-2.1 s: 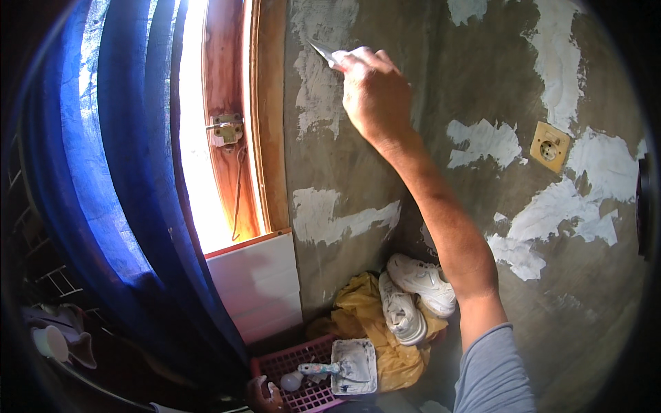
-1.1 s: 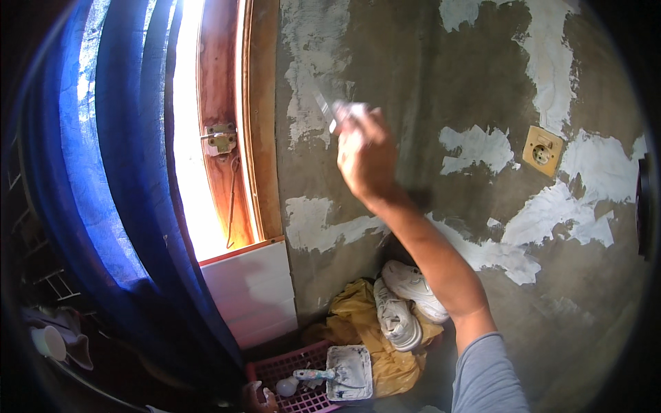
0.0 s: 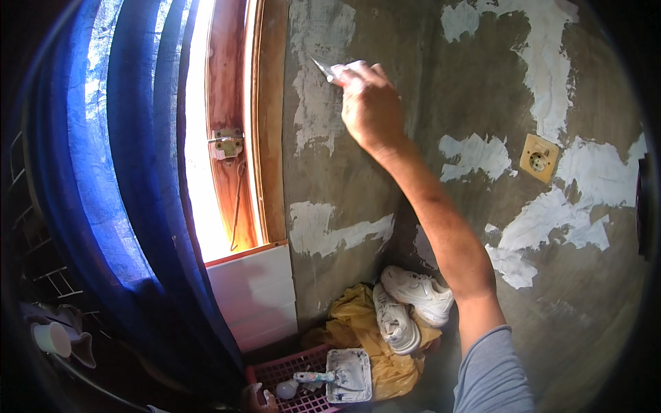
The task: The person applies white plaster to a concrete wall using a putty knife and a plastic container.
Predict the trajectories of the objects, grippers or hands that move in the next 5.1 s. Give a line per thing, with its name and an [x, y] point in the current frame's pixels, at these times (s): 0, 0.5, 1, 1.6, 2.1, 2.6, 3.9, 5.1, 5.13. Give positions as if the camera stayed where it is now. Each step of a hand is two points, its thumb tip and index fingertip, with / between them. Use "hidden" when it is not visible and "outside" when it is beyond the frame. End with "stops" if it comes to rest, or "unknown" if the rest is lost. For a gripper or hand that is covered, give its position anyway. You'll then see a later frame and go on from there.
flat rectangular plaster scraper with red edge: [327, 70] [338, 130] [348, 115] [326, 116] [337, 85] [343, 77] [312, 86] [323, 130] [329, 114]
right hand: [349, 84]/[339, 73] [346, 154]/[343, 132] [358, 141]/[348, 124] [343, 136]/[333, 119] [353, 114]/[344, 90] [354, 100]/[346, 82] [336, 93]/[324, 82] [345, 143]/[337, 126] [351, 129]/[342, 111]

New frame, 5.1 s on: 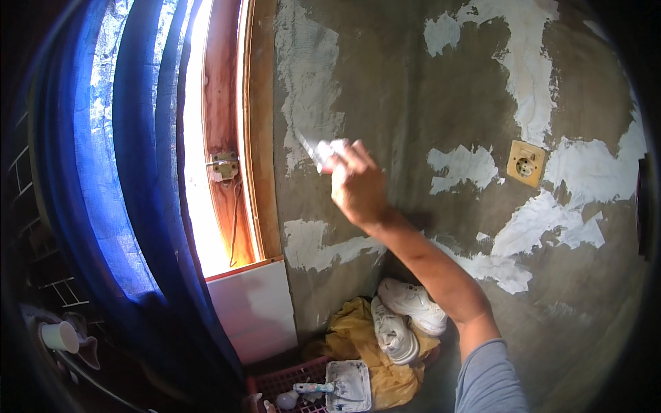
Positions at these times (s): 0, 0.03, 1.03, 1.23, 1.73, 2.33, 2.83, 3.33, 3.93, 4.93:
flat rectangular plaster scraper with red edge: [316, 151] [321, 136] [298, 126] [328, 46] [322, 41] [315, 51] [306, 209] [305, 204] [313, 191] [335, 185]
right hand: [337, 162]/[328, 147] [343, 149]/[333, 132] [324, 131]/[311, 117] [342, 71]/[334, 55] [340, 63]/[328, 51] [339, 68]/[326, 56] [321, 227]/[313, 211] [310, 232]/[308, 215] [329, 205]/[322, 186] [342, 200]/[340, 186]

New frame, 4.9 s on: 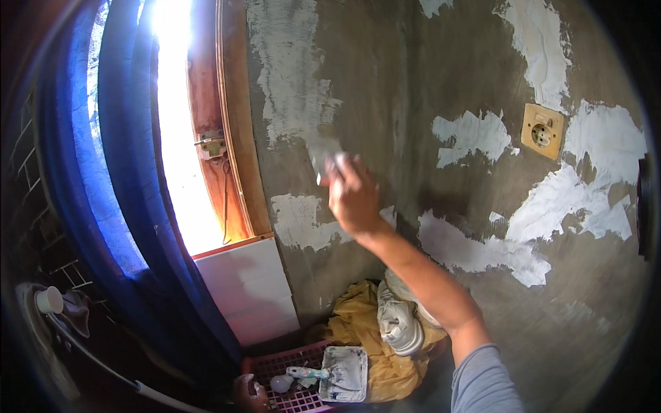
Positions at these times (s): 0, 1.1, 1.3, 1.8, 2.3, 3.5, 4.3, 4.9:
flat rectangular plaster scraper with red edge: [324, 157] [325, 42] [314, 13] [319, 2] [291, 4] [277, 10] [294, 1] [286, 141]
right hand: [334, 172]/[330, 158] [341, 63]/[332, 42] [328, 40]/[321, 21] [330, 22]/[325, 16] [307, 28]/[299, 14] [300, 13]/[286, 8] [314, 12]/[302, 5] [298, 169]/[288, 141]

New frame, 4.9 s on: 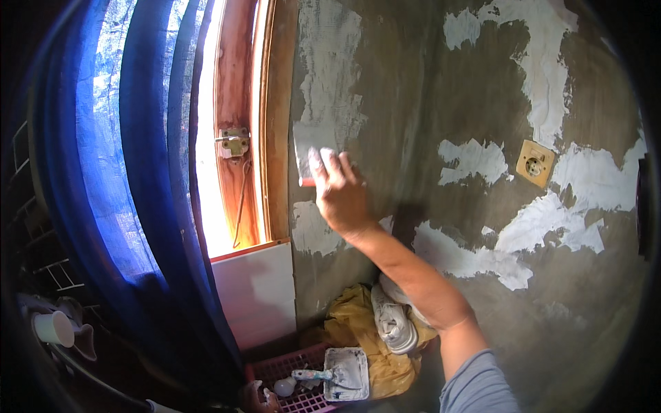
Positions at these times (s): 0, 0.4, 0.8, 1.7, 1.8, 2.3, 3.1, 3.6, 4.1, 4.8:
flat rectangular plaster scraper with red edge: [314, 150] [322, 152] [328, 170] [383, 362] [385, 369] [355, 384] [339, 393] [335, 398] [345, 379] [344, 395]
putty knife with teal handle: [328, 375] [328, 375] [328, 375] [328, 375] [328, 375] [326, 378] [326, 385] stops
left hand: [265, 389]/[261, 383] [264, 388]/[261, 383] [265, 392]/[259, 384] [283, 393]/[275, 382] [291, 388]/[279, 374] [312, 387]/[304, 376] [326, 397]/[328, 400] [329, 401]/[331, 403] stops
right hand: [323, 178]/[317, 150] [327, 182]/[325, 157] [345, 191]/[338, 167] [388, 371]/[387, 368] [389, 376]/[388, 374] [361, 393]/[361, 388] [347, 410]/[342, 397] [339, 410]/[338, 401] [344, 395]/[343, 392] [353, 409]/[347, 397]

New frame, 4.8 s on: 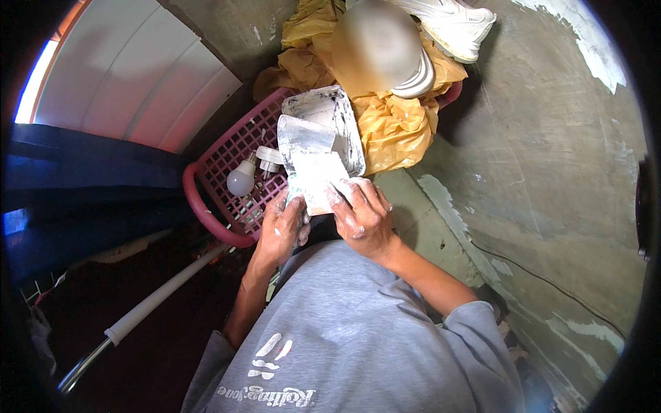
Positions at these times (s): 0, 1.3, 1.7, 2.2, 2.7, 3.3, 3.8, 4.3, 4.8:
flat rectangular plaster scraper with red edge: [322, 181] [308, 135] [335, 145] [334, 120] [347, 154] [367, 141] [366, 145] [356, 143] [352, 138]
putty knife with teal handle: [299, 170] [301, 183] [293, 178] [293, 179] [295, 183] [296, 186] [303, 200] stops
left hand: [299, 194]/[308, 199] [304, 204]/[310, 206] [296, 198]/[303, 203] [295, 202]/[302, 206] [291, 204]/[300, 208] [292, 207]/[305, 214] [302, 221]/[314, 228] stops
right hand: [341, 203]/[327, 186] [316, 154]/[315, 144] [349, 174]/[343, 155] [345, 145]/[342, 130] [366, 175]/[355, 159] [382, 150]/[377, 138] [378, 150]/[378, 138] [368, 145]/[368, 135] [364, 141]/[363, 137]

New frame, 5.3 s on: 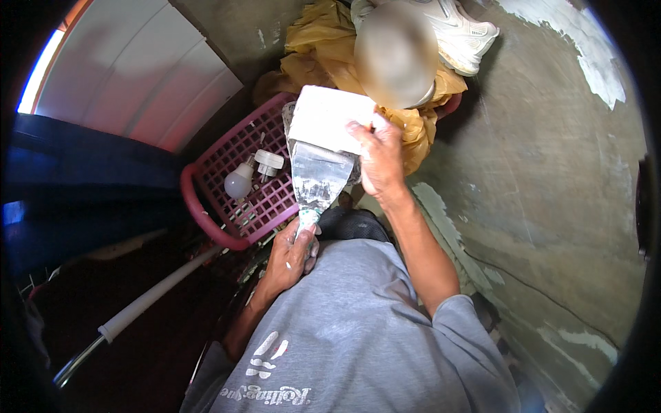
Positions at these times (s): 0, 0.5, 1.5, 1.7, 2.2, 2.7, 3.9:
flat rectangular plaster scraper with red edge: [332, 120] [358, 154] [357, 151] [350, 165] [368, 167] [340, 136] [374, 154]
putty knife with teal handle: [312, 204] [304, 203] [310, 208] [308, 208] [302, 199] [305, 200] [302, 193]
left hand: [310, 226]/[317, 235] [297, 220]/[312, 228] [305, 228]/[319, 232] [306, 227]/[318, 231] [298, 218]/[312, 223] [299, 219]/[314, 225] [295, 217]/[309, 217]
right hand: [346, 122]/[345, 119] [374, 184]/[376, 167] [375, 154]/[369, 147] [371, 166]/[364, 159] [380, 187]/[381, 175] [353, 161]/[348, 145] [386, 168]/[388, 158]

